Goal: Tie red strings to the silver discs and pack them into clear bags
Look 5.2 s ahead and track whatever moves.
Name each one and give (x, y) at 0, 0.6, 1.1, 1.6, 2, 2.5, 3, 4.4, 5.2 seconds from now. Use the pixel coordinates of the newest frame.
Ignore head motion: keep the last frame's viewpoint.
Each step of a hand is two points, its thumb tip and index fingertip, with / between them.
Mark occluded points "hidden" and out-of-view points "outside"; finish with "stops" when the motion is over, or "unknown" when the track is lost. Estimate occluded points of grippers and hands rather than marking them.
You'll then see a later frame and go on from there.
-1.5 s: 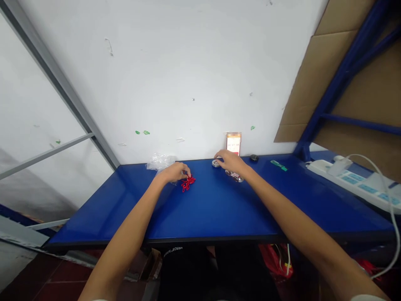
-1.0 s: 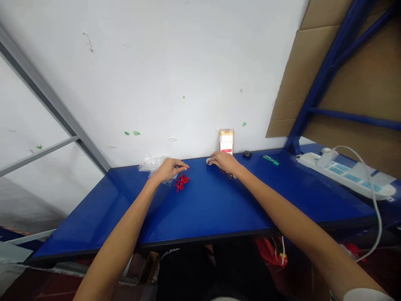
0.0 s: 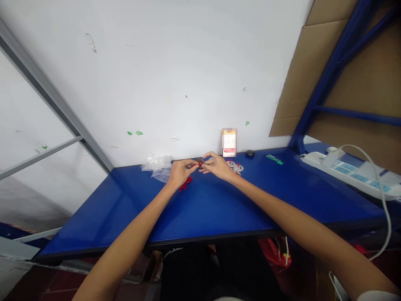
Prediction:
silver disc: (200, 163) (200, 165) (205, 164) (220, 169) (226, 173) (226, 173) (225, 177) hidden hidden
red string: (200, 165) (199, 165) (208, 164) (221, 167) (227, 171) (228, 170) hidden hidden hidden
silver disc: hidden hidden hidden (214, 160) (214, 160) (214, 160) (213, 160) (200, 163) (201, 164)
left hand: (199, 166)/(199, 165) (199, 165)/(198, 166) (198, 161)/(200, 162) (197, 164)/(198, 164) (197, 167)/(199, 164) (195, 165)/(198, 164) (187, 173)/(185, 175) (198, 164)/(198, 164) (201, 164)/(200, 166)
right hand: (200, 166)/(203, 159) (199, 167)/(197, 163) (210, 162)/(208, 164) (226, 166)/(223, 168) (229, 170)/(228, 170) (231, 172)/(230, 171) (215, 165)/(213, 163) (199, 167)/(201, 162) (203, 165)/(199, 162)

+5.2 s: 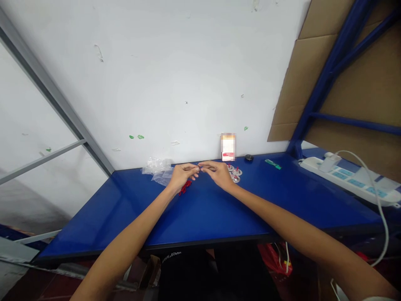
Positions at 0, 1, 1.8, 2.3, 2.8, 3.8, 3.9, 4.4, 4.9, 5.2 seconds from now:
silver disc: (200, 168) (213, 166) hidden hidden hidden hidden hidden hidden hidden hidden
red string: (200, 169) (215, 167) hidden hidden hidden hidden hidden hidden hidden hidden
silver disc: hidden hidden (213, 164) (212, 164) (212, 160) (201, 167) (201, 168) (199, 168) (197, 167) (197, 165)
left hand: (200, 168)/(199, 170) (195, 167)/(195, 166) (182, 175)/(186, 176) (182, 176)/(184, 178) (197, 170)/(198, 169) (197, 169)/(198, 169) (198, 169)/(198, 169) (197, 169)/(197, 170) (198, 168)/(197, 168) (198, 165)/(199, 165)
right hand: (202, 169)/(198, 166) (216, 166)/(215, 166) (214, 167)/(212, 163) (214, 164)/(214, 165) (213, 160)/(212, 159) (201, 165)/(198, 166) (201, 166)/(198, 166) (200, 171)/(196, 165) (200, 168)/(197, 165) (202, 166)/(197, 163)

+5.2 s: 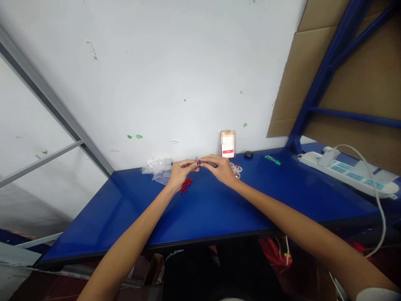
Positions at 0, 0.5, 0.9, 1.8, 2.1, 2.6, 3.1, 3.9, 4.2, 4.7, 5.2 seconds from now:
silver disc: (197, 163) (197, 163) (198, 164) (198, 165) (197, 165) (200, 164) (227, 164) hidden hidden hidden hidden
red string: (198, 165) (198, 164) (199, 165) (198, 166) (199, 166) (202, 164) (228, 161) hidden hidden hidden hidden
red string: hidden hidden hidden hidden hidden hidden hidden hidden hidden (190, 180) (190, 171)
left hand: (198, 164)/(199, 163) (200, 166)/(200, 165) (200, 165)/(199, 165) (201, 166)/(200, 165) (200, 167)/(201, 167) (199, 166)/(201, 167) (196, 168)/(198, 168) (191, 166)/(193, 168) (184, 175)/(184, 178) (189, 180)/(189, 180) (188, 168)/(189, 168)
right hand: (202, 164)/(198, 161) (201, 166)/(197, 163) (201, 166)/(197, 163) (200, 169)/(198, 162) (199, 169)/(197, 162) (205, 164)/(203, 164) (227, 160)/(227, 160) (213, 164)/(212, 161) unknown

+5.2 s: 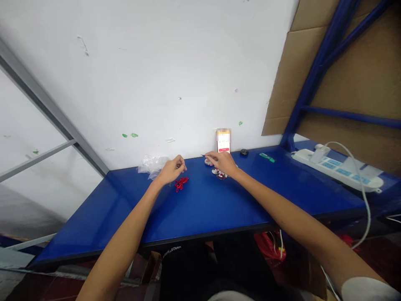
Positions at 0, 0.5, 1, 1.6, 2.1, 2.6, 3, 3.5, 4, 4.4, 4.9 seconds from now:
silver disc: (205, 156) (198, 165) (196, 164) (196, 164) (197, 165) (212, 165) (211, 169) hidden hidden hidden hidden
red string: (186, 170) (194, 166) (195, 165) (196, 164) (199, 164) (214, 162) hidden hidden hidden hidden hidden
silver disc: (208, 161) (208, 161) (208, 161) (208, 161) (208, 161) (208, 161) (208, 161) (209, 161) (206, 155) (199, 161) (198, 167)
red string: hidden hidden hidden hidden hidden hidden hidden hidden (186, 180) (185, 177) (193, 166)
left hand: (184, 167)/(185, 166) (194, 166)/(195, 165) (193, 165)/(194, 165) (196, 163)/(195, 165) (195, 165)/(198, 166) (191, 166)/(193, 164) (190, 167)/(194, 166) (187, 169)/(189, 170) (187, 178)/(186, 180) (185, 177)/(185, 177) (194, 166)/(194, 166)
right hand: (207, 158)/(204, 157) (199, 168)/(194, 163) (196, 170)/(198, 162) (198, 166)/(194, 163) (202, 164)/(199, 164) (216, 161)/(214, 162) (210, 161)/(211, 161) (210, 164)/(211, 165) (208, 156)/(207, 155) (201, 161)/(200, 162) (197, 164)/(199, 161)

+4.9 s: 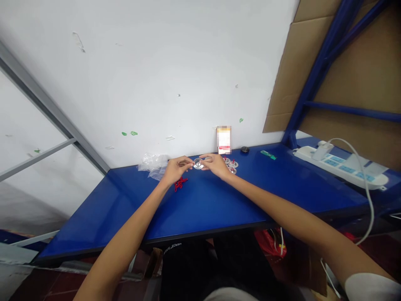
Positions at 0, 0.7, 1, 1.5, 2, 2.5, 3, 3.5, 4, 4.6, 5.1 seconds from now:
silver disc: (198, 165) (196, 164) (196, 163) (194, 161) (194, 161) (215, 159) (215, 171) (215, 171) (215, 171) hidden hidden
red string: (193, 164) (195, 163) (196, 163) (195, 161) (195, 162) (215, 156) hidden hidden hidden hidden hidden
silver disc: (209, 160) (209, 160) (209, 160) (209, 160) (209, 160) (209, 160) (209, 160) (208, 159) (200, 156) (197, 166) (196, 164)
red string: hidden hidden hidden hidden hidden hidden hidden hidden (185, 181) (195, 162) (195, 164)
left hand: (194, 164)/(194, 164) (194, 163)/(196, 164) (198, 162)/(195, 164) (196, 161)/(196, 162) (196, 162)/(194, 161) (187, 160)/(188, 159) (191, 166)/(193, 164) (184, 170)/(185, 172) (188, 181)/(187, 181) (195, 164)/(195, 162) (194, 164)/(195, 164)
right hand: (197, 162)/(198, 159) (195, 165)/(194, 161) (197, 163)/(195, 161) (197, 162)/(195, 160) (198, 162)/(195, 161) (215, 155)/(214, 156) (213, 165)/(210, 166) (209, 159)/(208, 161) (204, 158)/(201, 156) (197, 163)/(201, 160) (196, 164)/(196, 160)

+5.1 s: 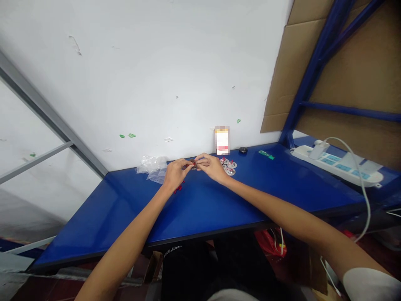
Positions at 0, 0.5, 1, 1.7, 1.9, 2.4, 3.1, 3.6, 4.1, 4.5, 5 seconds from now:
silver disc: (195, 165) (191, 165) (202, 163) (202, 164) (213, 167) hidden hidden hidden hidden hidden hidden
red string: (194, 165) (193, 165) (205, 161) (204, 162) (213, 164) hidden hidden hidden hidden hidden hidden
silver disc: hidden hidden hidden hidden (207, 161) (207, 159) (207, 153) (197, 159) (197, 164) (194, 164) (193, 164)
red string: hidden hidden hidden hidden hidden hidden hidden (184, 175) (194, 164) stops
left hand: (193, 165)/(194, 166) (194, 164)/(193, 167) (193, 162)/(194, 162) (196, 167)/(197, 160) (188, 163)/(189, 158) (182, 165)/(182, 169) (179, 177)/(181, 179) (184, 176)/(185, 176) (193, 166)/(194, 164) (191, 165)/(192, 166) (192, 166)/(192, 167)
right hand: (195, 165)/(195, 161) (196, 162)/(194, 165) (205, 159)/(204, 162) (207, 159)/(205, 161) (213, 159)/(211, 161) (208, 161)/(207, 161) (210, 153)/(208, 154) (200, 162)/(199, 161) (196, 164)/(200, 161) (195, 167)/(196, 163) (196, 164)/(192, 161)

